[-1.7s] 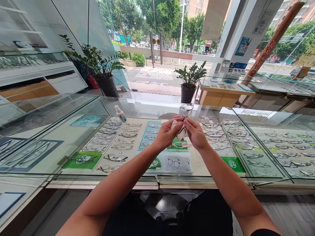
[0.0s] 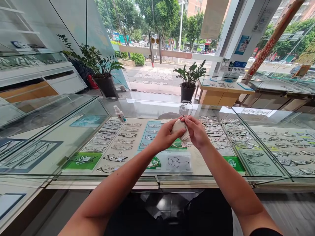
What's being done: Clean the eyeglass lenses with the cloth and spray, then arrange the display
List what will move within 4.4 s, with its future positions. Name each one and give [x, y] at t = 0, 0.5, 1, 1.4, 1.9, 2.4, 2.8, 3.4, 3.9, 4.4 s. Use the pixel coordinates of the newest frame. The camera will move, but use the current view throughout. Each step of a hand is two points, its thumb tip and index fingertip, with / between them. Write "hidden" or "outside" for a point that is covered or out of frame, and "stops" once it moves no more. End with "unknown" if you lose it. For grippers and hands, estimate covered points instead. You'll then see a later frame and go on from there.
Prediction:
round thin-rimmed eyeglasses: [184, 117] [185, 117] [184, 118] [187, 119] [178, 122] [179, 125] [180, 126] [178, 126] [177, 127] [176, 127]
beige cleaning cloth: [180, 128] [185, 129] [179, 130] [177, 126] [172, 124] [173, 129] stops
left hand: [189, 130]/[186, 124] [185, 124]/[182, 131] [185, 123]/[182, 128] [178, 116]/[178, 126] [169, 110]/[174, 121] [175, 115]/[175, 122] [180, 123]/[180, 120] [173, 113]/[175, 122] [181, 121]/[176, 121] [180, 118]/[174, 122]
right hand: [185, 119]/[183, 121] [185, 119]/[184, 119] [183, 120]/[180, 121] [187, 117]/[185, 118] [177, 125]/[176, 128] [179, 125]/[179, 127] [180, 124]/[180, 127] [178, 126]/[177, 128] [176, 127]/[176, 129] [174, 128]/[175, 130]

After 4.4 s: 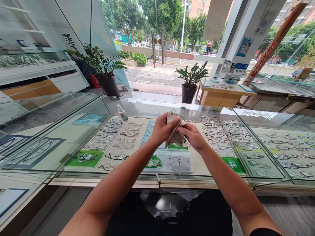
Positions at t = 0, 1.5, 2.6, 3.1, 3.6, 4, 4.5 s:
round thin-rimmed eyeglasses: [178, 127] [180, 127] [181, 125] [177, 127] [183, 117] [186, 118] [186, 119]
beige cleaning cloth: [174, 128] [175, 129] [177, 132] [174, 132] [167, 122] [158, 111] hidden
left hand: [182, 118]/[176, 122] [183, 124]/[179, 121] [179, 116]/[178, 122] [177, 113]/[173, 124] [159, 104]/[163, 114] [158, 106]/[160, 111] [168, 118]/[164, 106]
right hand: [176, 128]/[176, 130] [179, 125]/[181, 128] [181, 124]/[182, 128] [177, 128]/[175, 132] [186, 120]/[185, 125] [188, 118]/[187, 122] [187, 118]/[186, 123]

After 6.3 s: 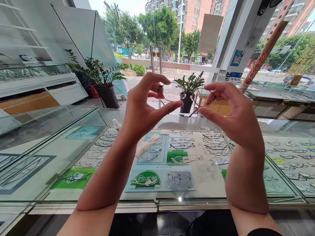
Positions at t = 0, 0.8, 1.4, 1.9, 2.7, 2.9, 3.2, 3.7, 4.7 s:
round thin-rimmed eyeglasses: [186, 94] [190, 99] stops
left hand: [185, 106]/[172, 85] [180, 114]/[174, 95] [184, 111]/[176, 94] [184, 110]/[175, 94] [179, 110]/[174, 93] [181, 110]/[175, 93] [182, 110]/[174, 93] stops
right hand: [199, 110]/[204, 90] [202, 109]/[204, 92] [204, 108]/[202, 93] [200, 110]/[200, 96] [201, 109]/[201, 95] [201, 109]/[201, 95] [201, 109]/[200, 94] [202, 110]/[200, 95] [203, 108]/[201, 92]

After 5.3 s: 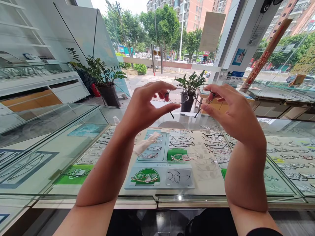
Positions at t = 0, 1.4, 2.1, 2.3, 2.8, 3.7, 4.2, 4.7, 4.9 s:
round thin-rimmed eyeglasses: [190, 96] [186, 86] stops
left hand: [182, 107]/[175, 91] [180, 94]/[171, 70] [178, 94]/[167, 68] [178, 95]/[167, 68] [179, 99]/[167, 72] [180, 99]/[168, 72] [180, 100]/[169, 72] stops
right hand: [202, 105]/[200, 90] [198, 99]/[195, 78] [209, 91]/[203, 78] [214, 87]/[205, 79] [213, 85]/[209, 86] [214, 84]/[209, 85] [215, 82]/[208, 81] [212, 85]/[207, 83] [210, 85]/[206, 83]

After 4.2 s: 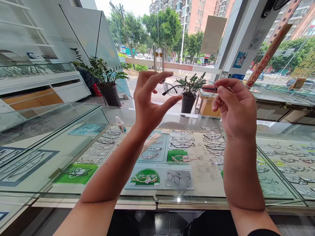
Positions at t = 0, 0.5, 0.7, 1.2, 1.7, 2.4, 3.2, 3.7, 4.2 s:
round thin-rimmed eyeglasses: [188, 87] [188, 87] [188, 88] [189, 100] [195, 115] [191, 101] [186, 122] [191, 148] [185, 153]
left hand: [183, 101]/[172, 74] [183, 99]/[174, 74] [183, 99]/[174, 73] [188, 108]/[185, 87] [192, 120]/[195, 92] [188, 102]/[184, 104] [182, 120]/[182, 121] [182, 147]/[184, 149] [181, 149]/[183, 152]
right hand: [217, 84]/[210, 84] [214, 87]/[209, 85] [212, 88]/[208, 85] [207, 95]/[205, 94] [192, 115]/[195, 114] [192, 100]/[193, 102] [201, 98]/[201, 104] [214, 91]/[211, 101] [210, 91]/[209, 104]

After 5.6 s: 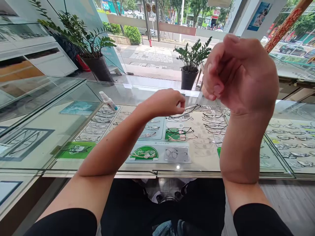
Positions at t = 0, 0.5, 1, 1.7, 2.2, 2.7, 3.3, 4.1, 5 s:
black-framed eyeglasses: [185, 112] [177, 62] hidden hidden hidden [189, 69] [183, 52] [182, 51] [181, 55]
left hand: [180, 111]/[180, 113] [178, 68]/[171, 75] [189, 53]/[169, 67] [194, 62]/[179, 67] [184, 52]/[169, 61] [195, 80]/[183, 79] [190, 66]/[175, 68] [188, 63]/[174, 68] [184, 64]/[172, 67]
right hand: [216, 31]/[205, 69] [220, 11]/[222, 67] [204, 35]/[214, 64] [185, 51]/[193, 62] [175, 76]/[184, 77] [207, 38]/[211, 55] [180, 58]/[192, 70] [179, 70]/[185, 77] [177, 77]/[181, 81]

